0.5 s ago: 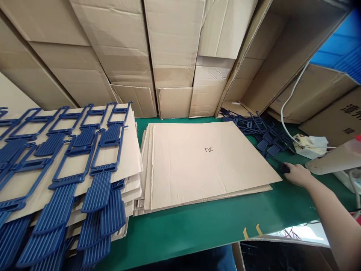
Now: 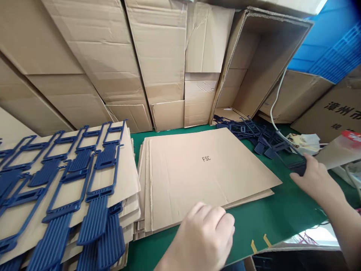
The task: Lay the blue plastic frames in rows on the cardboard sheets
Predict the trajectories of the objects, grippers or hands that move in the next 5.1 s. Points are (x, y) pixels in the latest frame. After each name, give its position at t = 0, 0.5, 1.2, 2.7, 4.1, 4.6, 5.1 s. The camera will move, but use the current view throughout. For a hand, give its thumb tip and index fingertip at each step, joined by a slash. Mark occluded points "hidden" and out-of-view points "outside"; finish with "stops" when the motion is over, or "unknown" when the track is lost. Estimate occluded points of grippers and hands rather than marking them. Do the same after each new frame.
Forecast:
blue plastic frame: (297, 166) (198, 162) (190, 163) (171, 160) (162, 158) stops
blue plastic frame: hidden hidden hidden (207, 174) (180, 156) stops
blue plastic frame: hidden hidden hidden (223, 161) (223, 159) (223, 159) (221, 168)
left hand: (228, 224)/(231, 227) (217, 203)/(215, 187) (209, 194)/(198, 181) (177, 183)/(179, 172) (171, 187)/(169, 174) (173, 188)/(171, 173) (207, 200)/(210, 183)
right hand: (288, 169)/(300, 155) (243, 145)/(245, 141) (238, 134)/(234, 133) (231, 157)/(227, 150) (182, 179)/(180, 166) (194, 168)/(188, 159) (223, 160)/(224, 157)

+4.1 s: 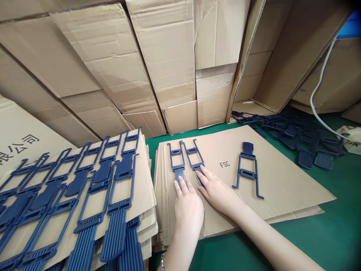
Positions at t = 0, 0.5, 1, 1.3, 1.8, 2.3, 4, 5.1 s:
blue plastic frame: (248, 166) (248, 166) (245, 174) (246, 174) (239, 158) (215, 160) (213, 165) (213, 165)
blue plastic frame: hidden hidden hidden hidden hidden hidden (322, 156) (251, 158)
blue plastic frame: hidden hidden hidden hidden hidden hidden (343, 145) (215, 199)
left hand: (189, 195)/(186, 180) (191, 197)/(187, 179) (231, 215)/(232, 194) (243, 221)/(233, 194) unknown
right hand: (200, 186)/(197, 171) (212, 176)/(205, 164) (248, 164)/(248, 160) (263, 179)/(252, 163) (241, 173)/(242, 160) (217, 173)/(219, 162) (312, 152)/(313, 137) (262, 166)/(265, 148)

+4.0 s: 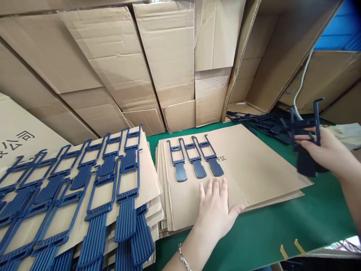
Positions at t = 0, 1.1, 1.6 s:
blue plastic frame: (302, 147) (245, 151) (240, 159)
blue plastic frame: (318, 137) (215, 185) (213, 188)
left hand: (245, 205)/(225, 179) (214, 175)/(218, 180) (216, 178)/(220, 182)
right hand: (295, 144)/(295, 131) (254, 158)/(256, 142) (248, 169)/(245, 152)

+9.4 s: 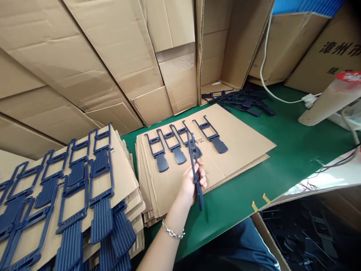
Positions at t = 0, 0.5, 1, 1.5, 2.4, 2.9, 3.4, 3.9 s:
blue plastic frame: (212, 135) (212, 135) (212, 135) (209, 135) (199, 131) stops
blue plastic frame: (194, 167) (195, 170) (187, 170) (184, 167) (178, 169) (199, 130) (221, 128) (213, 128)
left hand: (201, 164)/(204, 165) (201, 163)/(203, 165) (191, 163)/(196, 164) (178, 161)/(194, 163) (169, 163)/(186, 161) (188, 161)/(190, 153) (222, 185)/(220, 170) (220, 187)/(218, 169)

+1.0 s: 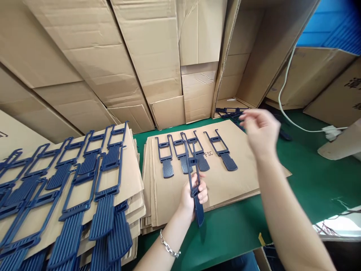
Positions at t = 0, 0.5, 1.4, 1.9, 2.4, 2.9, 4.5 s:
blue plastic frame: (222, 151) (218, 149) (210, 144) stops
blue plastic frame: (193, 182) (190, 177) (184, 179) (211, 143) (232, 145) (224, 143) (224, 145)
left hand: (198, 175)/(203, 178) (185, 170)/(200, 175) (176, 171)/(193, 172) (195, 172)/(198, 165) (227, 206)/(226, 188) (224, 207)/(224, 187) (222, 197)/(221, 188)
right hand: (247, 120)/(241, 118) (219, 155)/(219, 154) (204, 151)/(208, 158) (215, 156)/(211, 141) (236, 153)/(235, 149) (226, 147)/(231, 137) (251, 89)/(254, 84)

